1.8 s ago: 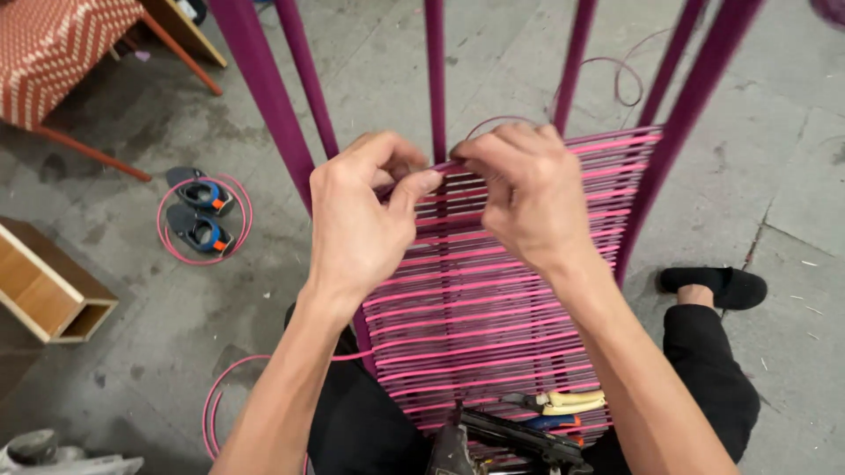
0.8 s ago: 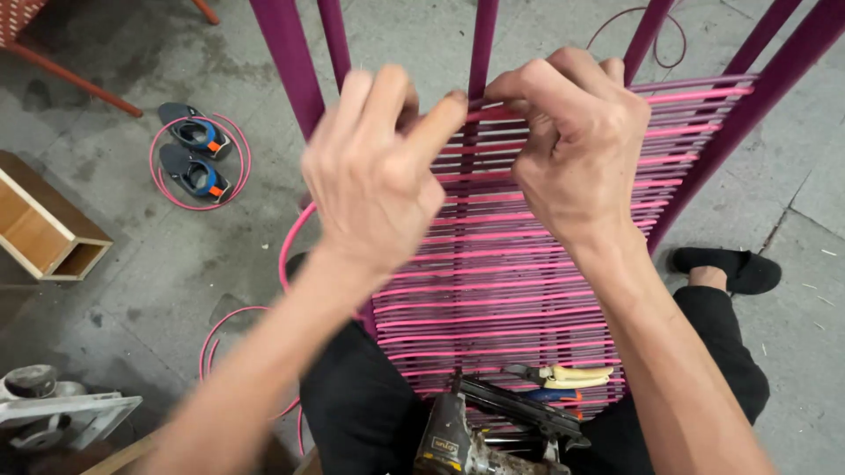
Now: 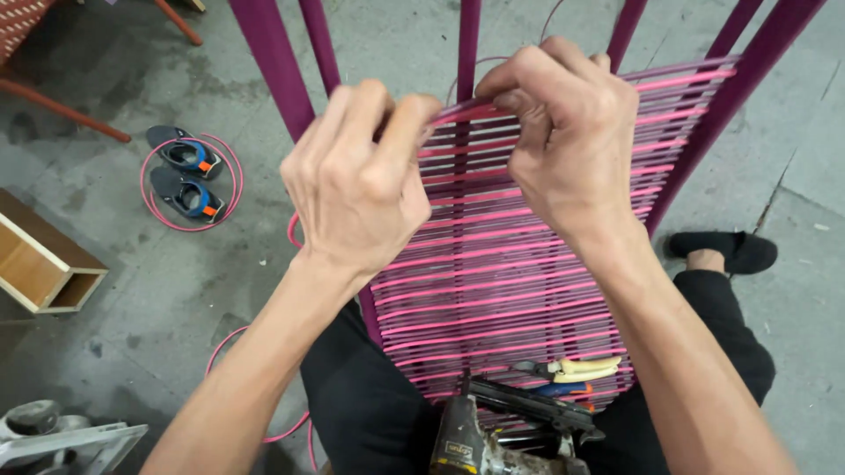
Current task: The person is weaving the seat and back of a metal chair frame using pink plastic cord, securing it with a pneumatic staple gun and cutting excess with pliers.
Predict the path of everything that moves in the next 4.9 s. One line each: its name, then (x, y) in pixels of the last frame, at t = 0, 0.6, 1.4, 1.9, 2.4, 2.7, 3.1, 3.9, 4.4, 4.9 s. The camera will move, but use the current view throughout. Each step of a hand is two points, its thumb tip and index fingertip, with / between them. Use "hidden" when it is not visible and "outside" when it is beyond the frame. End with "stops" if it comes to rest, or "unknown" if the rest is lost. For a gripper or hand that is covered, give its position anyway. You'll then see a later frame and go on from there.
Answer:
pneumatic staple gun: (491, 433) (491, 433) (491, 433) (492, 431) (515, 367) (543, 290) (544, 272) (506, 272) (476, 431) (461, 408)
pair of pink and purple plastic cords: (429, 123) (440, 114) (356, 144) (344, 145) (330, 161) (321, 172) (318, 169) (330, 193) (285, 207) (231, 233)
left hand: (411, 135)/(427, 110) (426, 124)/(439, 110) (416, 150)/(436, 109) (408, 140)/(445, 86) (408, 142)/(432, 110) (407, 147)/(426, 114) (400, 149)/(421, 117) (409, 193)/(414, 126) (305, 205)/(300, 200) (226, 239)/(223, 234)
right hand: (520, 85)/(495, 91) (535, 98)/(499, 89) (535, 372)/(517, 344) outside/(493, 383) unknown

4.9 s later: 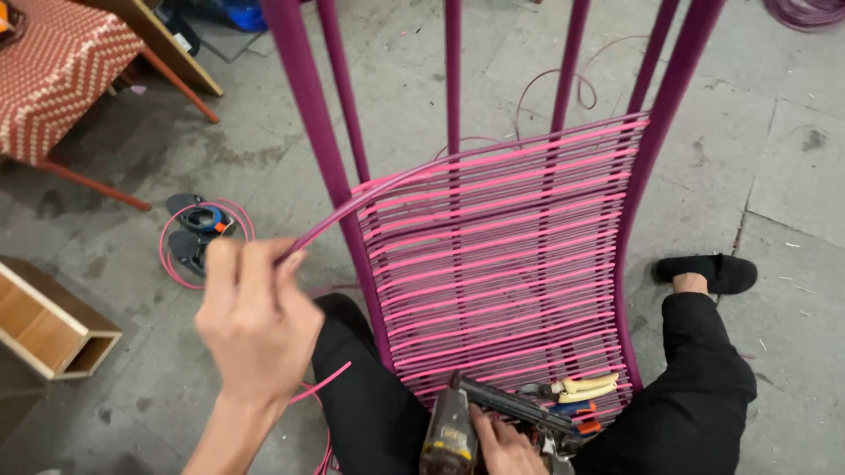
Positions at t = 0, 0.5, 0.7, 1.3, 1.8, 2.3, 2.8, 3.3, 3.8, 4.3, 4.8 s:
pneumatic staple gun: (478, 425) (475, 428) (469, 440) (469, 440) (469, 440) (469, 440) (469, 440) (458, 389) (445, 330) (429, 260) (429, 255)
pair of pink and purple plastic cords: (291, 248) (324, 205) (314, 209) (293, 222) (297, 200) (279, 205) (300, 216) (279, 191) (286, 237) stops
left hand: (287, 253)/(286, 248) (325, 210)/(327, 198) (333, 203)/(318, 193) (325, 251)/(332, 253) (304, 193)/(312, 160) (298, 177)/(296, 183) (342, 187)/(319, 183) (297, 156)/(308, 168) (323, 204)/(293, 189) (314, 194)/(288, 195) (311, 192)/(290, 198)
right hand: (482, 461)/(478, 398) (483, 454)/(472, 401) (469, 299)/(451, 272) (396, 156)/(357, 157) (407, 160)/(365, 145) (410, 162)/(362, 144) (465, 252)/(435, 205) unknown

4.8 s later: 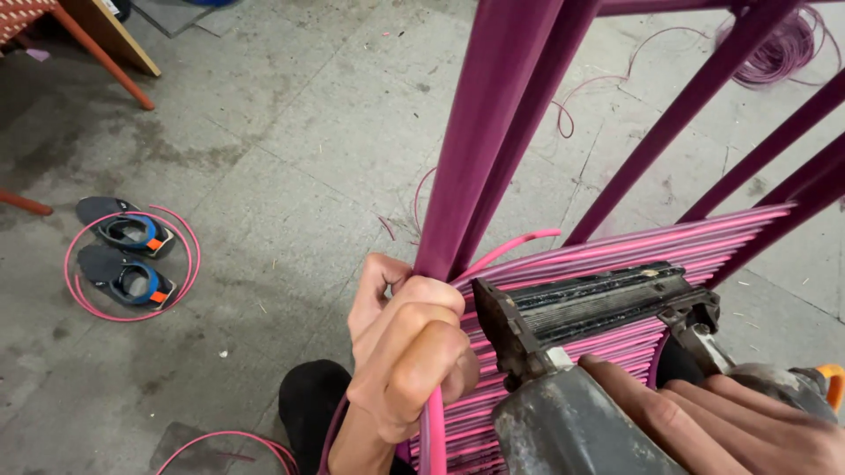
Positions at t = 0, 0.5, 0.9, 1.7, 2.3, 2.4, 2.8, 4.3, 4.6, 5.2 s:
pneumatic staple gun: (591, 383) (590, 381) (591, 375) (593, 378) (575, 350) (575, 345) (570, 341) hidden outside outside
yellow-handled cutting pliers: (636, 465) (636, 465) (636, 465) (636, 465) (636, 465) (636, 465) (636, 465) (636, 465) outside (641, 458)
pair of pink and purple plastic cords: (434, 393) (437, 394) (439, 395) (438, 391) (440, 380) (437, 372) (456, 269) (428, 448) outside outside
left hand: (467, 309)/(454, 330) (468, 308)/(460, 328) (475, 305)/(460, 333) (480, 312)/(462, 326) (500, 331)/(456, 327) (498, 335)/(446, 331) (491, 345)/(446, 341) (458, 409)/(431, 383) outside/(410, 416) (364, 439)/(415, 378)
right hand: (646, 424)/(612, 360) (646, 421)/(610, 360) (647, 447)/(612, 354) (644, 427)/(619, 352) (620, 403)/(597, 345) (620, 401)/(598, 349) (622, 400)/(603, 354) unknown

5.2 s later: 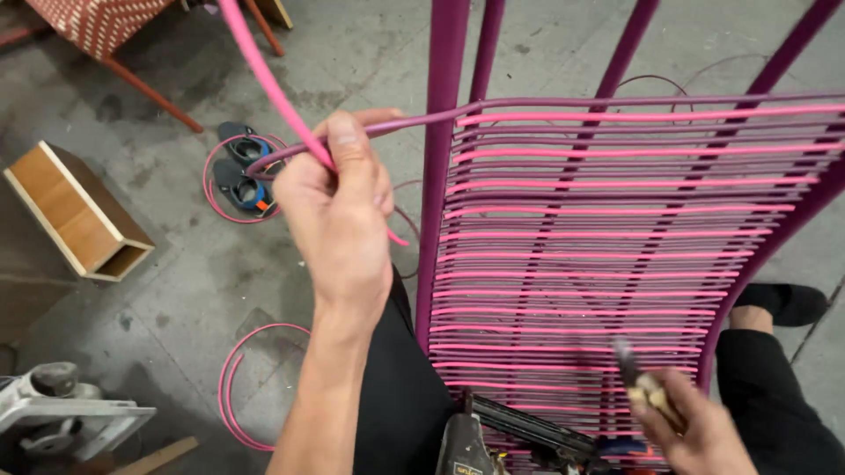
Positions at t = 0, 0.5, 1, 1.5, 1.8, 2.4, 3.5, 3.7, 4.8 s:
yellow-handled cutting pliers: (644, 388) hidden (290, 32) (429, 138) (566, 356) (597, 398) outside stops
pair of pink and purple plastic cords: (323, 156) (310, 147) (302, 161) (235, 120) (307, 131) (396, 126) (514, 216) (496, 227) (546, 281)
left hand: (345, 119)/(394, 123) (341, 103)/(392, 109) (337, 117)/(371, 112) (255, 106)/(307, 127) (353, 113)/(368, 121) (435, 106)/(411, 116) (512, 203)/(508, 205) (538, 228)/(539, 237) (630, 300)/(646, 305)
right hand: (636, 409)/(640, 382) (522, 229)/(506, 241) (492, 162)/(490, 206) (485, 233)/(520, 276) (559, 380)/(583, 371) (586, 413)/(599, 371) (624, 305)/(581, 295) (684, 376)/(643, 394) (666, 331)/(651, 314)

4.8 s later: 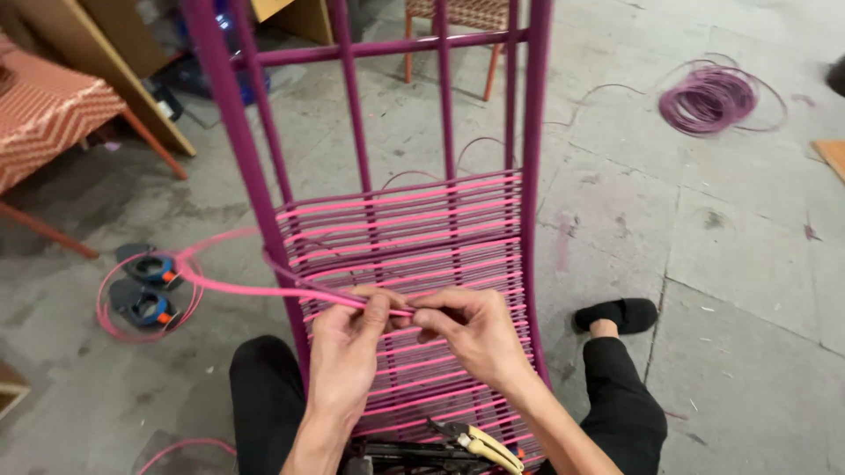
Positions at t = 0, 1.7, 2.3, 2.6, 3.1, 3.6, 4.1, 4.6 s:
pair of pink and purple plastic cords: (330, 297) (234, 436) (358, 438) (372, 436) (347, 408) (386, 418) (380, 391) (394, 201)
right hand: (419, 316)/(412, 308) (445, 445)/(444, 436) (522, 413)/(496, 387) (494, 370)/(479, 365) (500, 370)/(485, 372) (487, 371)/(478, 358) (517, 320)/(509, 324) (538, 303)/(522, 309)

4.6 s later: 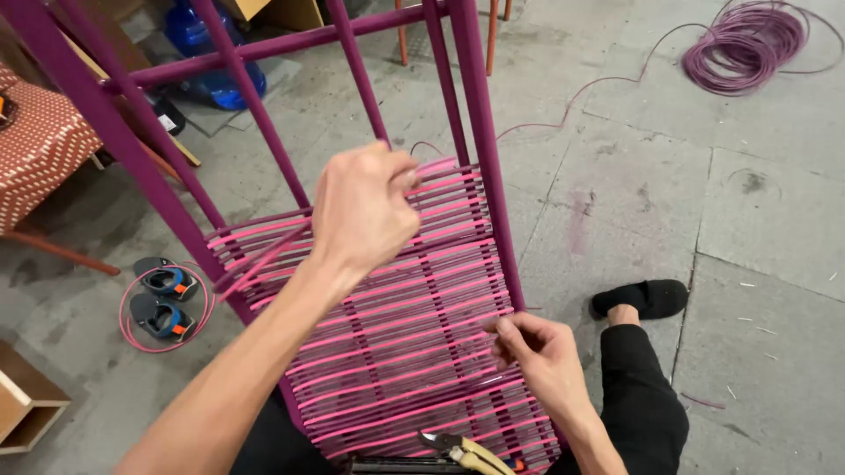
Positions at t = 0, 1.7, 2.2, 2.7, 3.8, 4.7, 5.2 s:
pneumatic staple gun: (396, 466) hidden hidden (550, 304) (498, 253) (458, 352) hidden
pair of pink and purple plastic cords: (297, 237) (329, 226) (331, 225) (323, 246) (321, 244) (323, 244) (301, 264)
left hand: (401, 182)/(415, 175) (426, 178)/(430, 170) (430, 174)/(434, 163) (425, 187)/(426, 184) (421, 194)/(419, 190) (428, 203)/(427, 172) (425, 184)/(408, 186)

